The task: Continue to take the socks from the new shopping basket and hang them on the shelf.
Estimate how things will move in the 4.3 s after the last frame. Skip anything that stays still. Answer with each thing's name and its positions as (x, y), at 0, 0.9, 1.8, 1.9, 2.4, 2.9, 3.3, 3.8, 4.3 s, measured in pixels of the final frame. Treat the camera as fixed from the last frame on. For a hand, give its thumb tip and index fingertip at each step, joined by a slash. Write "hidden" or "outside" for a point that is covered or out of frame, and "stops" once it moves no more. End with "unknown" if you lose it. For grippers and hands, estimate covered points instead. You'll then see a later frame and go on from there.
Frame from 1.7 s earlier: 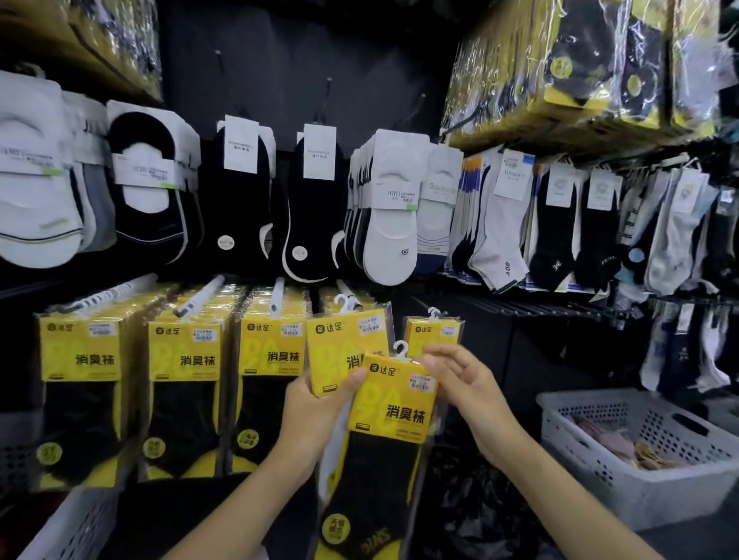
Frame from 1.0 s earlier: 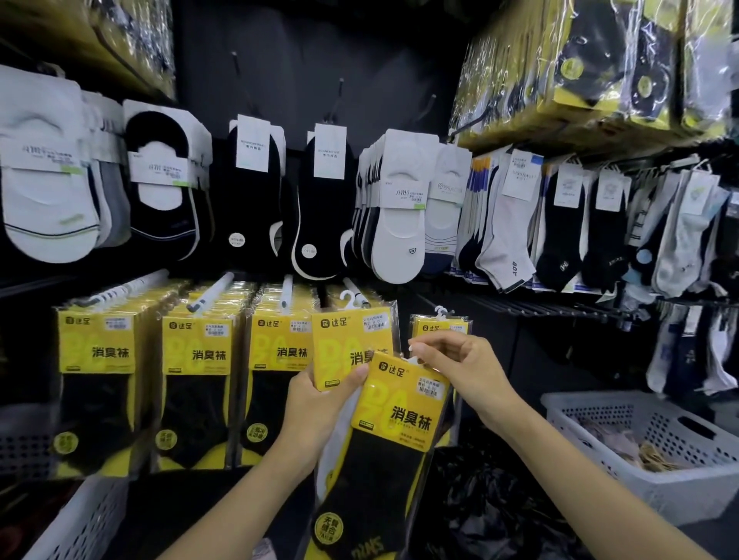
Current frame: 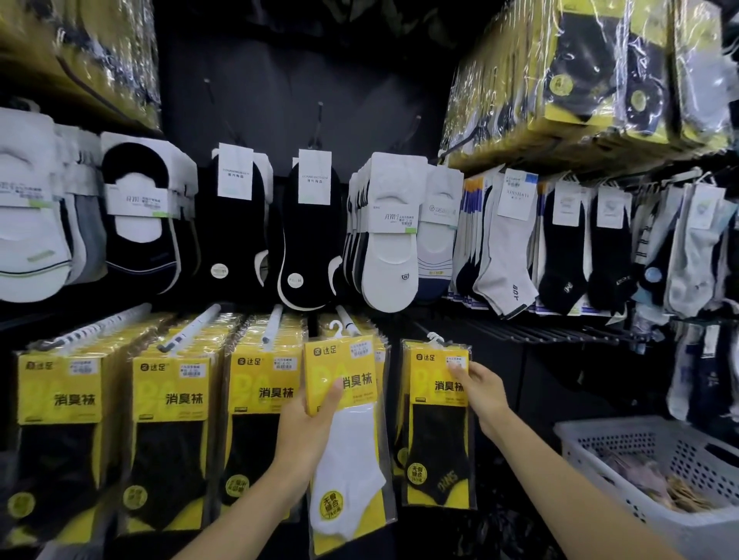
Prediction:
plain white sock pack: (346, 441) (454, 451) (428, 411) stops
grey sock pack with black logo: hidden hidden outside outside outside outside outside outside (471, 444)
black sock pack: hidden hidden hidden hidden hidden hidden hidden outside (340, 438)
left hand: (338, 378)/(343, 377) (436, 399)/(428, 388) outside outside outside outside outside (293, 542)/(307, 550) (330, 383)/(332, 398)
right hand: (448, 364)/(447, 363) (479, 390)/(473, 395) outside outside outside outside outside (396, 547)/(381, 537) (487, 380)/(482, 382)

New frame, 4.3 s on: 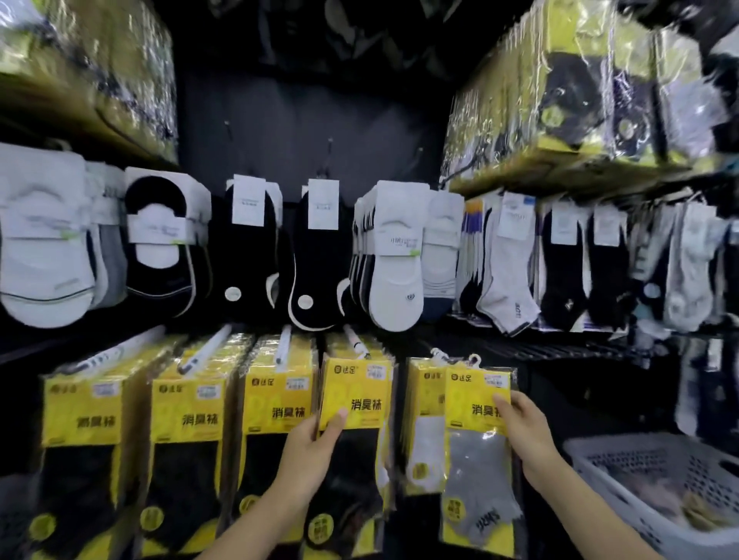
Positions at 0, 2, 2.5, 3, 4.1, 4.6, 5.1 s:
black sock pack: (351, 456) (439, 430) (437, 440) stops
plain black sock pack: outside outside outside outside outside outside (481, 484)
black sock pack with red logo: hidden hidden hidden hidden hidden outside (345, 484)
left hand: (342, 402)/(344, 416) (404, 471)/(385, 453) outside outside outside (317, 549)/(310, 526) (335, 406)/(339, 424)
right hand: (493, 396)/(488, 399) (466, 439)/(488, 438) outside outside outside (349, 527)/(353, 520) (494, 421)/(492, 423)

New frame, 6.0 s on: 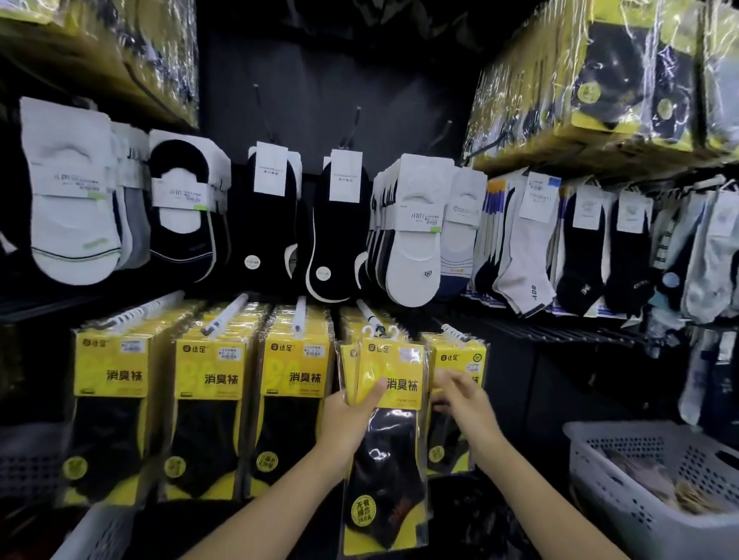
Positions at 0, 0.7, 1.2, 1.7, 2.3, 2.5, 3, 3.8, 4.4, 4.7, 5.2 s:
black sock pack with red logo: (387, 445) (471, 436) (466, 420) hidden hidden hidden hidden hidden hidden hidden hidden
plain grey sock pack: (348, 387) (378, 431) (390, 427) (466, 452) (452, 417) (439, 395) (434, 403) stops
left hand: (384, 378)/(380, 398) (368, 363)/(373, 393) (384, 359)/(388, 387) (459, 378)/(453, 379) (440, 370)/(427, 352) (433, 360)/(419, 347) (409, 504)/(395, 475) outside outside outside outside
right hand: (433, 372)/(430, 377) (492, 369)/(482, 364) (481, 375)/(503, 376) (487, 375)/(479, 374) (462, 356)/(465, 362) (454, 356)/(459, 368) (437, 482)/(439, 474) outside outside outside outside

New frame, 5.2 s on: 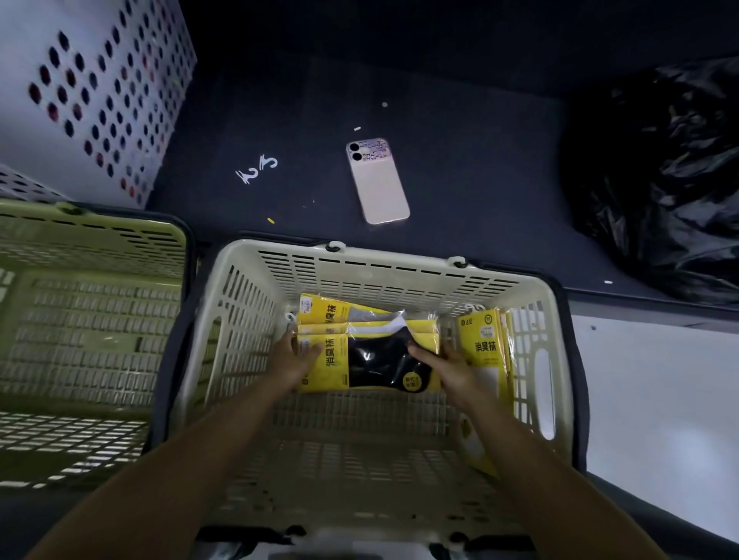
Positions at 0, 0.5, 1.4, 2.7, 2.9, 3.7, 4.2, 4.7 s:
black sock pack with red logo: (367, 363) (390, 373) hidden hidden hidden hidden hidden hidden
white sock pack with green logo: (372, 328) (392, 315) hidden hidden hidden hidden hidden hidden
right hand: (406, 350)/(412, 341) (446, 346)/(444, 339) outside unknown

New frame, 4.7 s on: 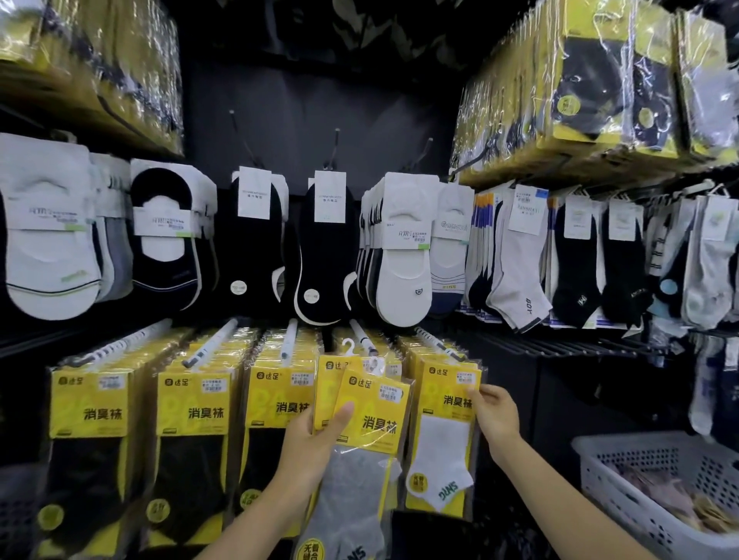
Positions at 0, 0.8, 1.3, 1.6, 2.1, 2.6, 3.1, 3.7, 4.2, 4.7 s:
grey sock pack with black logo: (358, 471) (325, 547) (338, 538) (392, 511) (475, 447) (448, 432) (444, 386) hidden hidden hidden
grey sock pack with black logo: (327, 410) (312, 454) (307, 448) (350, 451) (371, 459) (386, 465) (467, 470) (444, 430) (436, 426) (436, 426)
left hand: (354, 403)/(354, 402) (339, 480)/(330, 458) (338, 459)/(329, 443) (366, 429)/(371, 427) (376, 398)/(381, 399) (387, 403)/(392, 403) (453, 411)/(444, 399) (435, 391)/(413, 371) (430, 441)/(413, 418) outside
right hand: (465, 387)/(472, 388) (372, 426)/(372, 423) (381, 425)/(380, 414) (431, 425)/(422, 428) (489, 376)/(486, 374) (473, 387)/(482, 389) (494, 401)/(483, 405) (453, 370)/(453, 374) (467, 425)/(477, 422) outside

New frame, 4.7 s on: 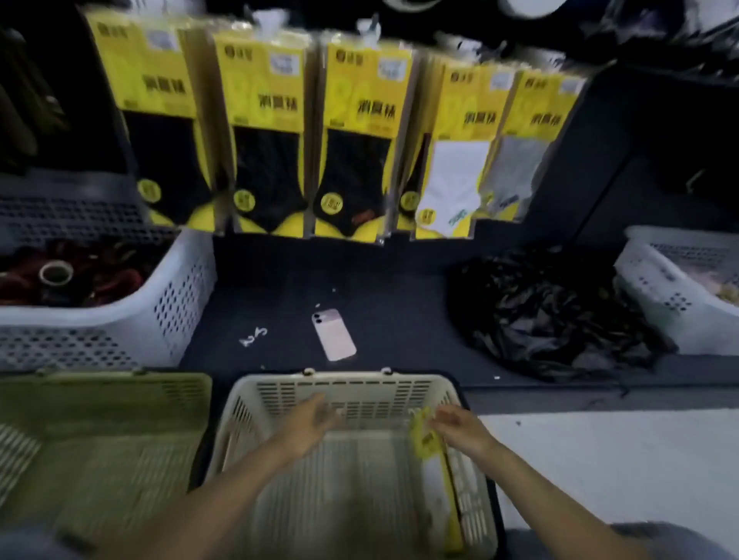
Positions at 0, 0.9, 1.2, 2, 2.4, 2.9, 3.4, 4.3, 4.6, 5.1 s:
plain black sock pack: hidden hidden hidden (490, 306) (570, 212) (558, 185) (574, 142) hidden hidden hidden
white sock pack with orange emblem: (436, 483) (426, 478) (388, 469) (442, 290) (476, 147) (498, 138) (534, 163) (566, 170) (553, 150) (548, 139)
left hand: (339, 412)/(331, 397) (339, 481)/(333, 478) (359, 450)/(362, 461) (448, 256)/(450, 240) (473, 119)/(473, 102) (497, 108)/(499, 88) (527, 105)/(538, 105) (534, 126)/(522, 123) (498, 117)/(487, 104) (134, 78)/(117, 46)
right hand: (426, 420)/(433, 419) (428, 470)/(433, 454) (395, 458)/(393, 450) (513, 245)/(494, 245) (620, 145)/(608, 148) (587, 116)/(578, 121) (592, 105)/(571, 111) (585, 116)/(591, 114) (563, 132)/(591, 123) (289, 117)/(304, 94)

